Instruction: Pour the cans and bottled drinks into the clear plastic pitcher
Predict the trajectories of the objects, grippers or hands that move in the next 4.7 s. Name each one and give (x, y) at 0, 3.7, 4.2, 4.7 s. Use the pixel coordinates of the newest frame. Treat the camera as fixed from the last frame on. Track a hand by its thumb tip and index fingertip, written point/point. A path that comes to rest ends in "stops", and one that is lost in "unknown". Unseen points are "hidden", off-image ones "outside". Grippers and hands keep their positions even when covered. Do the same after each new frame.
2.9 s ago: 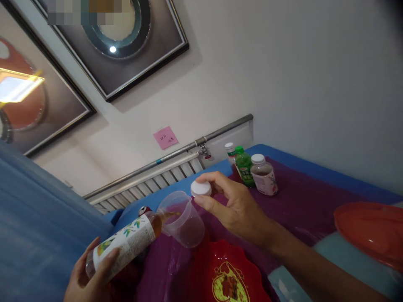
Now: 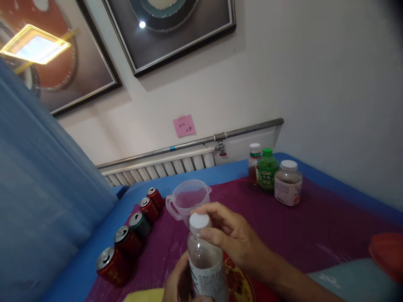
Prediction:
clear bottle with white leaf-print label: (207, 270) (172, 191) stops
white cap of leaf-print bottle: (200, 221) (163, 180) stops
white cap of pink-label bottle: (289, 166) (220, 203) (231, 187) (232, 186)
right hand: (200, 230)/(194, 218) (224, 206)/(216, 185) (235, 190)/(230, 181) (235, 189)/(231, 182)

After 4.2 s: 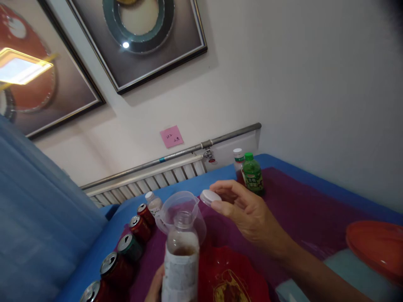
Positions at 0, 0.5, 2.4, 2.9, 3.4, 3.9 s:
clear bottle with white and pink label: hidden hidden (133, 231) (166, 273) (191, 281) (193, 288)
white cap of pink-label bottle: (210, 198) (211, 198) (212, 197) (201, 207) (189, 229) (190, 234)
right hand: (212, 201)/(209, 192) (213, 201)/(210, 193) (211, 201)/(208, 193) (202, 211)/(198, 205) (192, 235)/(186, 228) (193, 240)/(185, 233)

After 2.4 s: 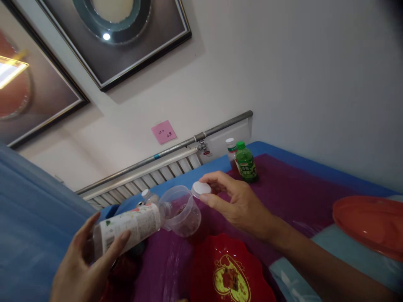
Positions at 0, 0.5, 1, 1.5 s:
clear bottle with white and pink label: (128, 231) (165, 266) (190, 270) (192, 276)
white cap of pink-label bottle: (201, 190) (192, 201) (182, 223) (183, 228)
left hand: (120, 227)/(97, 215) (165, 283)/(157, 254) outside/(183, 256) outside/(185, 252)
right hand: (201, 194)/(198, 186) (193, 204)/(189, 199) (184, 228)/(179, 222) (186, 234)/(178, 227)

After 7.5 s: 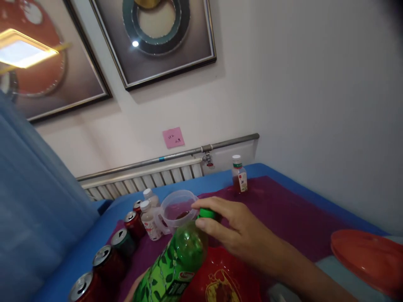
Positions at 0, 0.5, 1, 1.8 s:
green bottle cap: (207, 215) (226, 188) (228, 189) (220, 198)
right hand: (198, 216)/(187, 206) (219, 187)/(211, 182) (221, 190)/(213, 184) (216, 203)/(207, 193)

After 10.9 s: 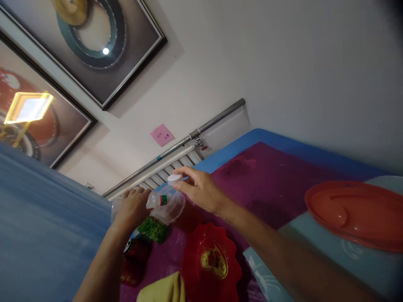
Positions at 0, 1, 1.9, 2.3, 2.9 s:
clear bottle with green neck band: (147, 201) (171, 255) (172, 271) (173, 267) (145, 252)
white cap of green-banded bottle: (175, 179) (154, 211) (148, 231) (157, 232) (128, 240)
left hand: (149, 206)/(151, 191) (171, 261)/(161, 235) (169, 279)/(166, 241) (168, 270)/(162, 241) (145, 248)/(135, 245)
right hand: (173, 183)/(171, 175) (153, 217)/(150, 210) (150, 242)/(146, 226) (150, 245)/(144, 218) (168, 199)/(165, 189)

